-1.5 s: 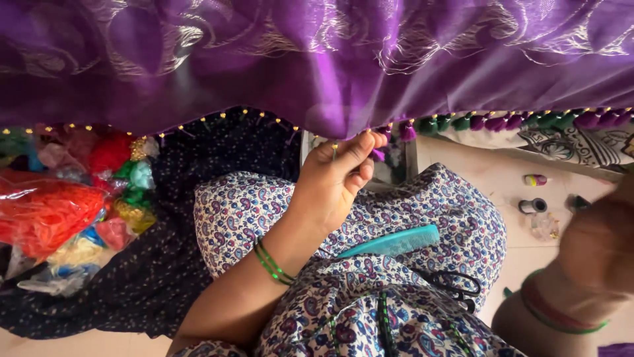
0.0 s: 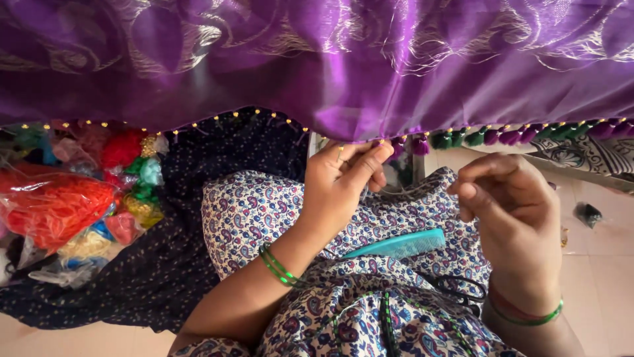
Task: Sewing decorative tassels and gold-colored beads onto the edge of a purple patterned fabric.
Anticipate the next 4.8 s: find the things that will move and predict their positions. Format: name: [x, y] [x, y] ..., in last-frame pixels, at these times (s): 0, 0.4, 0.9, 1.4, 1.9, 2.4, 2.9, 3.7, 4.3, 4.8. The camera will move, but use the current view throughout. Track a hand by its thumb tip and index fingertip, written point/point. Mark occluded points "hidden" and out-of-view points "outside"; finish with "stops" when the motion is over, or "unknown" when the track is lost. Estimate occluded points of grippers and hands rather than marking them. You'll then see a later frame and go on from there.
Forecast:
small purple tassel: [382, 150] [392, 156] [380, 153] [366, 150] [363, 156] [366, 156] [369, 157] [372, 151] stops
thin metallic thread: [421, 187] [415, 183] [401, 178] [387, 172] [374, 167] [377, 161] [381, 156] [374, 146] stops
left hand: [384, 153]/[388, 146] [392, 162]/[396, 158] [378, 165]/[385, 159] [363, 157]/[362, 148] [358, 166]/[361, 153] [353, 159]/[355, 145] [364, 167]/[367, 153] [369, 156]/[367, 149] [360, 143]/[356, 145] [363, 146]/[356, 143]
right hand: [469, 186]/[473, 181] [451, 194]/[445, 171] [396, 154]/[366, 147] [368, 144]/[357, 132] [396, 175]/[386, 164] [365, 140]/[358, 131] [414, 163]/[396, 155] [386, 146]/[388, 137] [388, 152]/[381, 147] [385, 151]/[385, 149]

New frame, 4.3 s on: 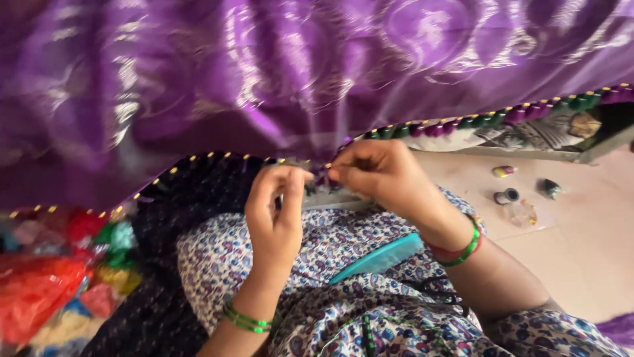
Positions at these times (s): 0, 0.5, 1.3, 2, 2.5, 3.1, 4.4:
small purple tassel: [323, 176] [325, 178] [333, 177] [337, 181] [340, 185] hidden [333, 178]
thin metallic thread: [321, 172] [321, 174] [340, 190] hidden hidden hidden [343, 187]
left hand: [307, 176]/[306, 178] [309, 180]/[302, 179] [335, 196]/[335, 190] [323, 191]/[320, 187] [337, 203]/[333, 199] [323, 195]/[324, 181] [336, 195]/[334, 190]
right hand: [338, 177]/[332, 174] [335, 177]/[335, 174] [362, 208]/[351, 199] [343, 195]/[326, 180] [355, 169]/[345, 171] [346, 199]/[343, 194] [365, 200]/[353, 186]

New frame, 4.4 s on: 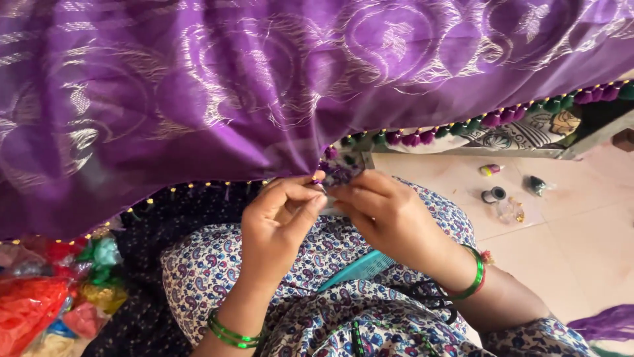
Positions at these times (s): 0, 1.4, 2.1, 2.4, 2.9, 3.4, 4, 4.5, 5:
small purple tassel: [316, 184] [316, 194] [316, 195] [313, 202] [310, 194] [331, 196] [317, 195] [324, 195] [316, 199]
thin metallic thread: [326, 192] [320, 198] [338, 193] [324, 187] [307, 189] [313, 195] [314, 195] [308, 195] [317, 199]
left hand: [319, 201]/[318, 196] [317, 204]/[311, 200] [318, 205]/[313, 201] [306, 199]/[306, 196] [296, 200]/[296, 201] [299, 200]/[299, 202] [301, 203]/[303, 205] [295, 203]/[295, 203] [305, 210]/[305, 207]
right hand: [349, 204]/[335, 191] [339, 199]/[328, 191] [356, 189]/[355, 181] [383, 171]/[375, 156] [316, 193]/[319, 151] [329, 206]/[338, 158] [326, 198]/[331, 156] [331, 202]/[337, 162] [329, 205]/[327, 190]

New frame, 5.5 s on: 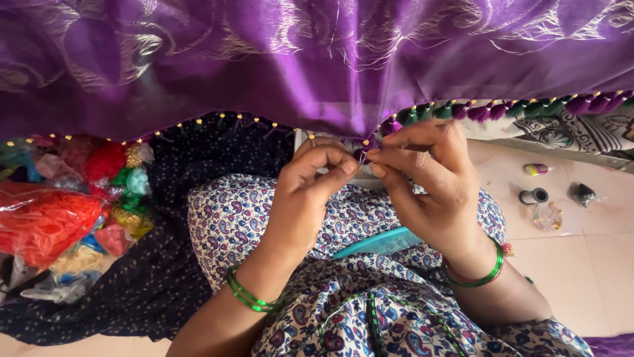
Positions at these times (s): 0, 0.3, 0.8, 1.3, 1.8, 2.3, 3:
thin metallic thread: [363, 157] [365, 163] [378, 159] [365, 166] [373, 157] [364, 153] [356, 158]
left hand: [351, 168]/[352, 172] [358, 171]/[357, 170] [356, 163]/[351, 160] [345, 150]/[346, 155] [332, 145]/[329, 149] [341, 145]/[335, 149] [337, 141]/[332, 147]
right hand: [377, 165]/[375, 152] [379, 167]/[373, 154] [398, 160]/[401, 157] [385, 156]/[399, 158] [397, 156]/[402, 141] [380, 157]/[380, 144] [389, 161]/[386, 164]

